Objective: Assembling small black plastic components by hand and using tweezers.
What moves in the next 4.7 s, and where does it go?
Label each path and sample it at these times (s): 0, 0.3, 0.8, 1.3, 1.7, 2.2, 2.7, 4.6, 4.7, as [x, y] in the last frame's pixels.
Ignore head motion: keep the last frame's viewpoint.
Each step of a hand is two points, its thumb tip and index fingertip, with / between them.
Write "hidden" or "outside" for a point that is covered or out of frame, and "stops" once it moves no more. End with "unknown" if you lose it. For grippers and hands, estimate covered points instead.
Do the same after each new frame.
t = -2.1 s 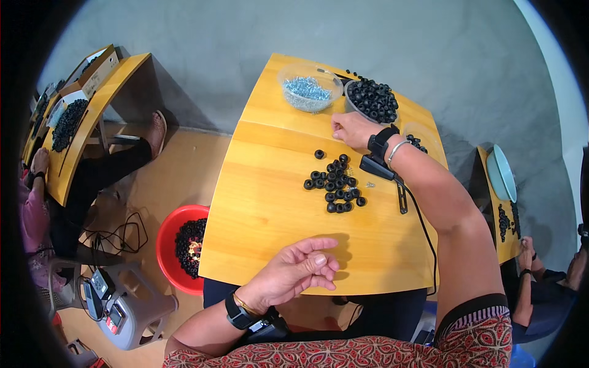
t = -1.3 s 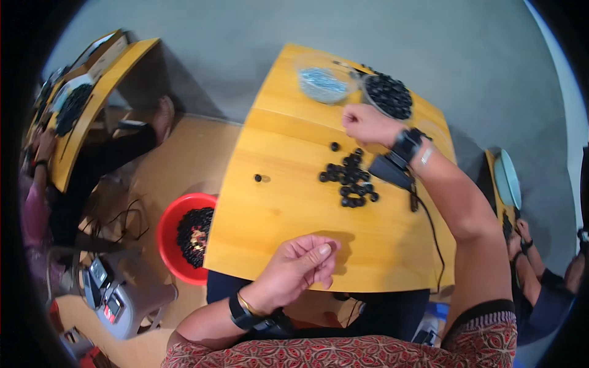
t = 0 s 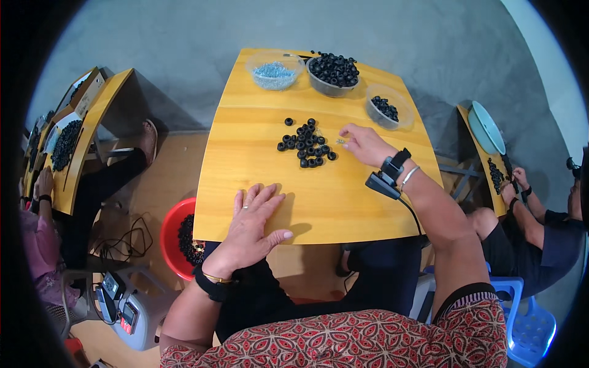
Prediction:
black plastic cord-lock barrel: [332, 155] [332, 155] [332, 155] [332, 155] [340, 156] [301, 208] [296, 204] [288, 200] [288, 200]
left hand: [287, 234]/[279, 195] [291, 235]/[286, 201] [292, 230]/[276, 180] [295, 228]/[286, 191] [294, 230]/[284, 193] [295, 198]/[306, 201] [293, 200]/[304, 198] [280, 190]/[297, 190] [281, 190]/[297, 190]
right hand: [346, 144]/[345, 136] [346, 141]/[348, 139] [361, 151]/[363, 142] [347, 157]/[349, 149] [341, 158]/[340, 152] [310, 209]/[298, 201] [332, 154]/[320, 132] [360, 153]/[348, 157] [359, 153]/[348, 156]

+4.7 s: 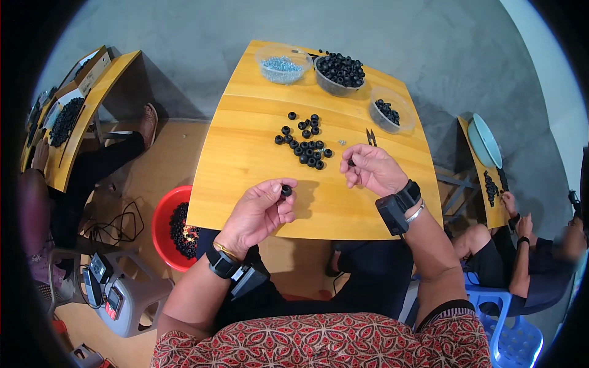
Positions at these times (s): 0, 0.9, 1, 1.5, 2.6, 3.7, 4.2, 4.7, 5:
black plastic cord-lock barrel: [286, 190] [288, 192] [289, 193] [288, 194] [293, 195] [337, 298] [341, 306] [339, 298] [336, 296]
small black plastic plunger: [351, 163] hidden hidden hidden hidden [390, 308] hidden hidden hidden
black plastic cord-lock barrel: hidden hidden hidden [334, 148] hidden [356, 208] stops
small metal spring: hidden hidden hidden hidden [337, 164] [359, 301] [348, 315] [344, 309] hidden
left hand: [278, 182]/[295, 183] [281, 182]/[295, 189] [281, 182]/[295, 190] [281, 183]/[294, 192] [285, 189]/[297, 192] [337, 309]/[346, 282] [339, 315]/[351, 303] [338, 305]/[347, 296] [331, 296]/[343, 288]
right hand: [359, 151]/[348, 154] [332, 145]/[331, 135] [324, 146]/[322, 135] [334, 152]/[333, 143] [344, 164]/[344, 161] [367, 309]/[372, 306] [360, 321]/[365, 317] [354, 310]/[363, 307] [347, 294]/[353, 288]

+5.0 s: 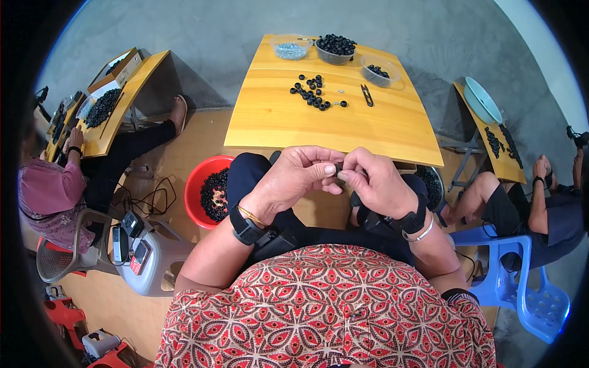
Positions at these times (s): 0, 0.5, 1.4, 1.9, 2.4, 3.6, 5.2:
small black plastic plunger: hidden [361, 167] [360, 165] [359, 166] [352, 169] [342, 172] [345, 167]
right hand: [348, 169]/[353, 165] [373, 157]/[360, 161] [367, 166]/[362, 159] [364, 167]/[364, 160] [356, 172]/[359, 167] [350, 176]/[351, 175] [347, 168]/[350, 170]

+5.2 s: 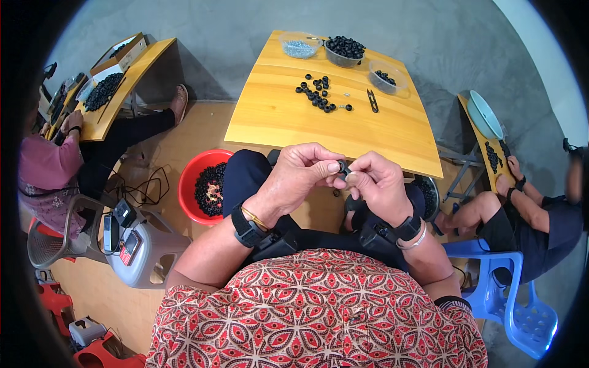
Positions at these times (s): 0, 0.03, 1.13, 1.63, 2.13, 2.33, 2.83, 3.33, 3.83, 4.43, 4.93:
black plastic cord-lock barrel: [343, 167] [343, 168] [343, 170] [340, 167] [345, 167] [349, 162] [349, 169] [354, 166] [358, 185] [372, 160] [359, 167]
left hand: [335, 164]/[343, 158] [335, 164]/[343, 158] [338, 164]/[339, 137] [340, 169]/[346, 146] [337, 157]/[344, 143] [330, 149]/[340, 156] [342, 154]/[345, 170] [349, 171]/[348, 155] [383, 227]/[383, 166] [359, 166]/[363, 160] [361, 164]/[363, 176]
right hand: [349, 173]/[352, 176] [350, 173]/[352, 176] [345, 179]/[339, 159] [340, 179]/[335, 155] [344, 177]/[338, 160] [348, 174]/[344, 155] [346, 179]/[343, 157] [350, 179]/[348, 156] [352, 198]/[353, 172] [364, 171]/[369, 151] [350, 180]/[354, 157]

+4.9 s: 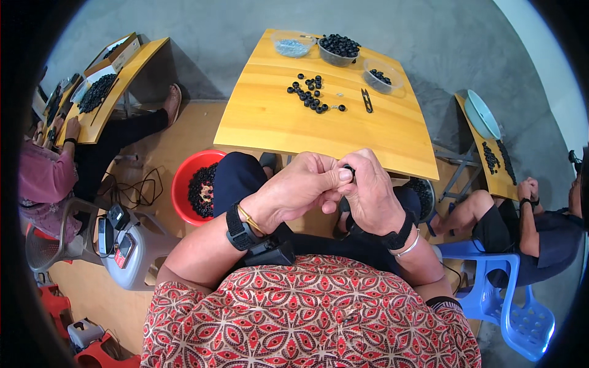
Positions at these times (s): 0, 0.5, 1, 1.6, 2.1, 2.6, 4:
black plastic cord-lock barrel: [349, 172] [357, 172] [357, 185] [356, 167] [348, 151] [346, 148] hidden
small black plastic plunger: hidden [358, 181] hidden hidden [354, 151] hidden hidden
left hand: [351, 170]/[353, 182] [361, 214]/[359, 146] [384, 237]/[383, 171] [369, 185]/[370, 150] [340, 145]/[346, 152] [338, 144]/[342, 149] [304, 123]/[318, 123]
right hand: [340, 185]/[344, 162] [340, 187]/[350, 161] [343, 196]/[352, 175] [345, 179]/[349, 158] [362, 151]/[353, 138] [354, 150]/[351, 146] [366, 79]/[366, 78]

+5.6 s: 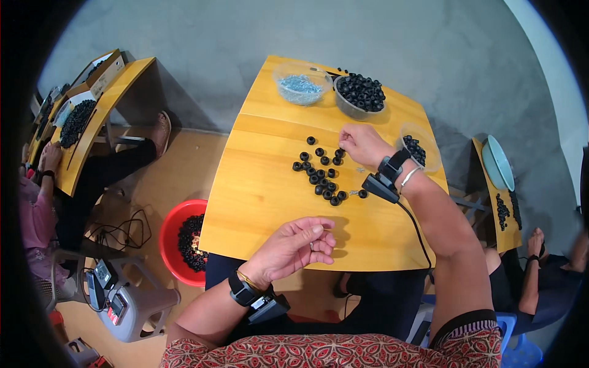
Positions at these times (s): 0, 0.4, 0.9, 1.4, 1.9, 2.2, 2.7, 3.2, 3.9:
small metal spring: [353, 193] [353, 193] [353, 193] [353, 193] [353, 193] [353, 193] [353, 193] [354, 242] hidden
small black plastic plunger: hidden [346, 158] [377, 182] hidden hidden hidden hidden hidden hidden
left hand: [316, 225]/[332, 222] [317, 225]/[332, 217] [314, 221]/[330, 214] [314, 221]/[330, 216] [312, 219]/[322, 207] [316, 216]/[320, 197] [315, 217]/[324, 203] [315, 219]/[328, 208] [325, 231]/[334, 220]
right hand: [343, 144]/[344, 141] [346, 162]/[346, 152] [392, 147]/[366, 163] [361, 192]/[361, 183] [408, 162]/[411, 162] [391, 202]/[395, 191] [381, 208]/[384, 198] [358, 241]/[363, 238] [361, 192]/[364, 189]

